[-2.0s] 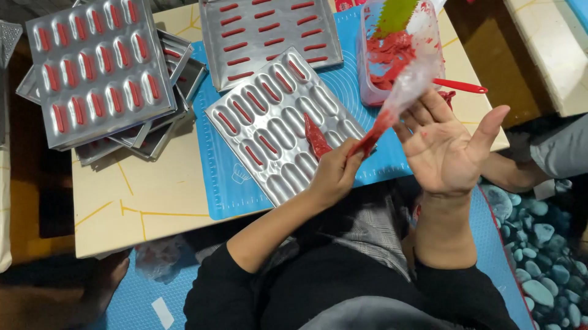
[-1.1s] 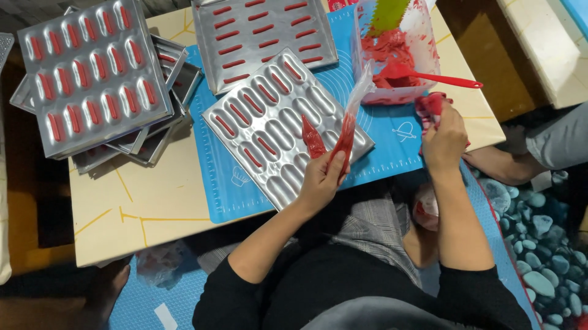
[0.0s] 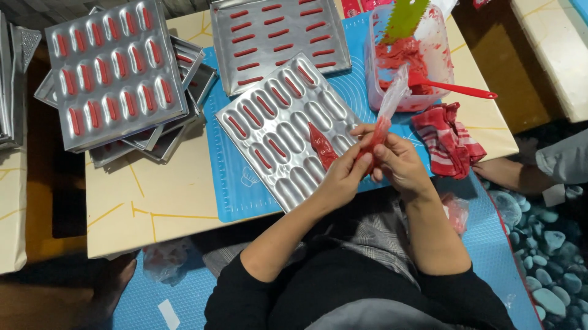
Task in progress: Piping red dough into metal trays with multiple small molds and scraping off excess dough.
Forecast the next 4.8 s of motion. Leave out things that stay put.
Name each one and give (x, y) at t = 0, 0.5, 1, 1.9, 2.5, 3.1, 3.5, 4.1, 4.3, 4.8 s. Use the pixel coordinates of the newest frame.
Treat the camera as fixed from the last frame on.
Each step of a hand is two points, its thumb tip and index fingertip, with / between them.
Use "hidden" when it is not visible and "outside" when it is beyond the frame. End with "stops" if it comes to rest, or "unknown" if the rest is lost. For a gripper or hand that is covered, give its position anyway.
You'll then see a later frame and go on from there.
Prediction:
piping bag of red dough: (364, 151) (367, 164) (371, 173) (367, 167) (373, 122) (385, 109) (343, 141) (302, 166) (290, 179) (291, 180)
red and white striped cloth: (447, 140) (447, 140) (447, 140) (447, 140) (447, 140) (447, 140) (447, 140) (435, 127) (428, 128) (286, 127)
left hand: (380, 158)/(387, 150) (379, 167)/(372, 169) (371, 170)/(365, 169) (362, 175)/(357, 153) (360, 124)/(360, 127) (370, 158)/(374, 172) (339, 126)/(333, 121) (317, 160)/(308, 152) (306, 173)/(300, 168) (308, 172)/(301, 170)
right hand: (377, 143)/(363, 142) (415, 132)/(407, 158) (436, 150)/(426, 175) (466, 168)/(445, 184) (404, 137)/(417, 83) (410, 97)/(388, 100) (400, 152)/(388, 141) (418, 136)/(441, 100) (435, 131)/(438, 117) (294, 132)/(288, 115)

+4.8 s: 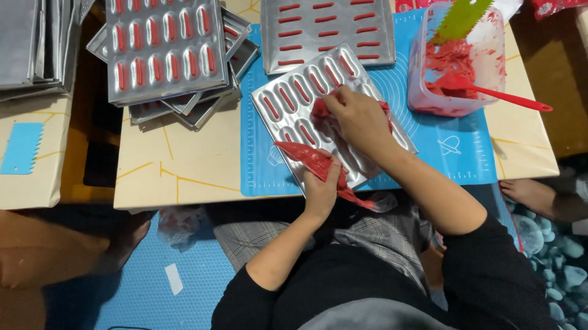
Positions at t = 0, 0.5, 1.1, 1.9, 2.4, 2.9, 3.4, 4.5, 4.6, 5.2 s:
piping bag of red dough: (320, 165) (317, 161) (310, 153) (309, 153) (309, 154) (307, 153) (308, 155) (367, 141) (370, 140) (354, 135)
red and white striped cloth: (329, 108) (333, 131) (440, 139) (440, 139) (440, 139) (466, 129) (500, 122) (514, 138) stops
red silicone spatula: (490, 93) (490, 93) (490, 93) (476, 89) (481, 89) stops
left hand: (338, 160)/(331, 157) (337, 158)/(332, 154) (326, 150)/(321, 145) (325, 150)/(320, 145) (324, 149)/(320, 145) (324, 149)/(319, 144) (324, 150)/(318, 145) (405, 157)/(400, 142) (407, 151)/(406, 145) (374, 141)/(367, 126)
right hand: (329, 118)/(327, 100) (344, 142)/(334, 131) (386, 162)/(389, 145) (476, 102)/(481, 83) (457, 125)/(473, 111) (474, 149)/(481, 130) (498, 128)/(517, 124) (387, 161)/(377, 167) (390, 160)/(377, 166) (429, 158)/(430, 150)

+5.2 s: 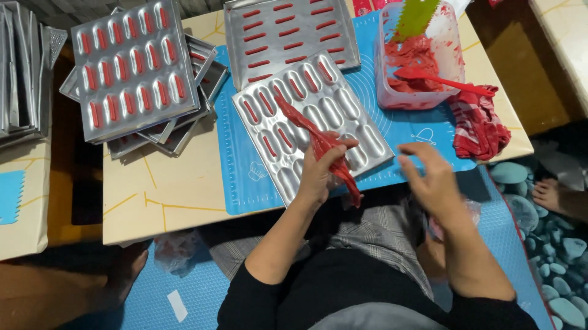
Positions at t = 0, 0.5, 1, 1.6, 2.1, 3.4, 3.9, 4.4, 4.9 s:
piping bag of red dough: (323, 145) (320, 146) (329, 146) (343, 152) (329, 155) (302, 146) (315, 152) (334, 147) (334, 142)
red and white striped cloth: (479, 125) (470, 113) (474, 125) (474, 125) (474, 125) (371, 173) (470, 113) (472, 130) (472, 130)
left hand: (343, 149)/(335, 134) (324, 164)/(346, 131) (341, 157)/(349, 129) (340, 148)/(361, 133) (338, 151)/(345, 133) (300, 123)/(299, 128) (319, 136)/(324, 137) (356, 146)/(337, 132) (368, 145)/(369, 176)
right hand: (398, 158)/(398, 150) (459, 119)/(477, 134) (392, 163)/(386, 157) (360, 168)/(354, 184) (452, 126)/(500, 97) (366, 193)/(370, 171) (458, 128)/(474, 112) (348, 178)/(342, 174) (357, 173)/(359, 194)

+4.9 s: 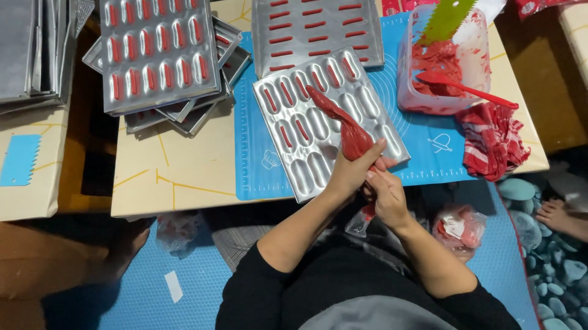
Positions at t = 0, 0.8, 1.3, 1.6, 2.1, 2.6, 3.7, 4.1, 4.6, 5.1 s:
piping bag of red dough: (351, 136) (331, 116) (330, 126) (328, 131) (338, 144) (331, 127) (337, 134) (331, 135) stops
left hand: (385, 141)/(382, 172) (359, 113)/(351, 129) (352, 112)/(346, 111) (330, 113)/(337, 119) (341, 123)/(341, 128) (380, 134)/(386, 127) (346, 118)/(339, 114) (336, 118)/(337, 121) (338, 117)/(338, 128) (337, 118)/(335, 130)
right hand: (370, 169)/(369, 190) (356, 166)/(360, 188) (358, 176)/(359, 195) (348, 174)/(351, 189) (356, 163)/(350, 172) (362, 154)/(356, 164) (340, 167)/(356, 158) (330, 154)/(342, 159) (333, 155)/(342, 157) (334, 156)/(340, 154)

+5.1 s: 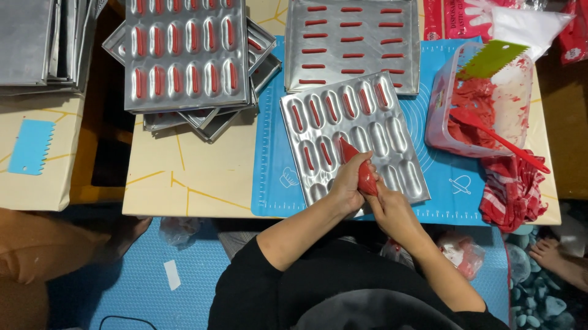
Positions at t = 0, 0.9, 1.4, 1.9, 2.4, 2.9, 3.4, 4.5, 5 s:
piping bag of red dough: (362, 171) (362, 172) (364, 176) (364, 181) (364, 185) (368, 192) (371, 197) (381, 193) (390, 180)
left hand: (370, 152)/(366, 164) (369, 152)/(363, 165) (369, 157)/(363, 170) (370, 161)/(361, 175) (371, 166)/(362, 179) (372, 170)/(364, 184) (375, 172)/(367, 187) (373, 175)/(385, 182) (407, 171)/(402, 170)
right hand: (364, 196)/(369, 192) (365, 196)/(367, 192) (366, 202)/(368, 192) (368, 209)/(368, 190) (368, 212)/(369, 194) (370, 218)/(371, 196) (372, 221)/(375, 203) (383, 206)/(392, 224) (394, 202)/(399, 210)

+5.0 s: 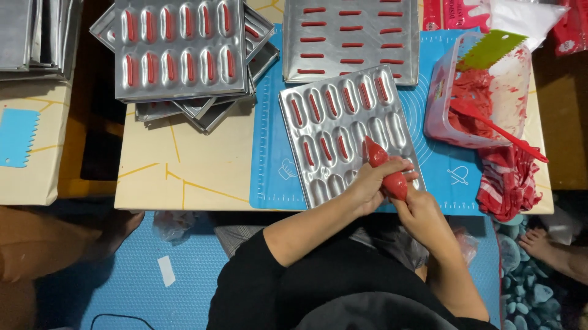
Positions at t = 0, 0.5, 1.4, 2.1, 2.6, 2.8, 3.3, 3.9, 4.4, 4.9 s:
piping bag of red dough: (388, 172) (384, 165) (386, 170) (388, 179) (391, 187) (391, 188) (392, 193) (399, 185) (400, 182) (397, 179)
left hand: (405, 163)/(399, 162) (383, 134)/(386, 154) (384, 136)/(380, 162) (386, 141)/(380, 168) (388, 148)/(382, 175) (388, 152)/(381, 177) (386, 155)/(381, 179) (390, 153)/(397, 172) (353, 221)/(353, 212) (337, 204)/(332, 197)
right hand: (391, 194)/(396, 202) (390, 188)/(394, 195) (391, 193)/(396, 200) (394, 199)/(401, 206) (397, 207)/(403, 212) (397, 209)/(404, 214) (398, 214)/(403, 217) (406, 205)/(416, 215) (406, 200)/(410, 215) (400, 195)/(408, 211)

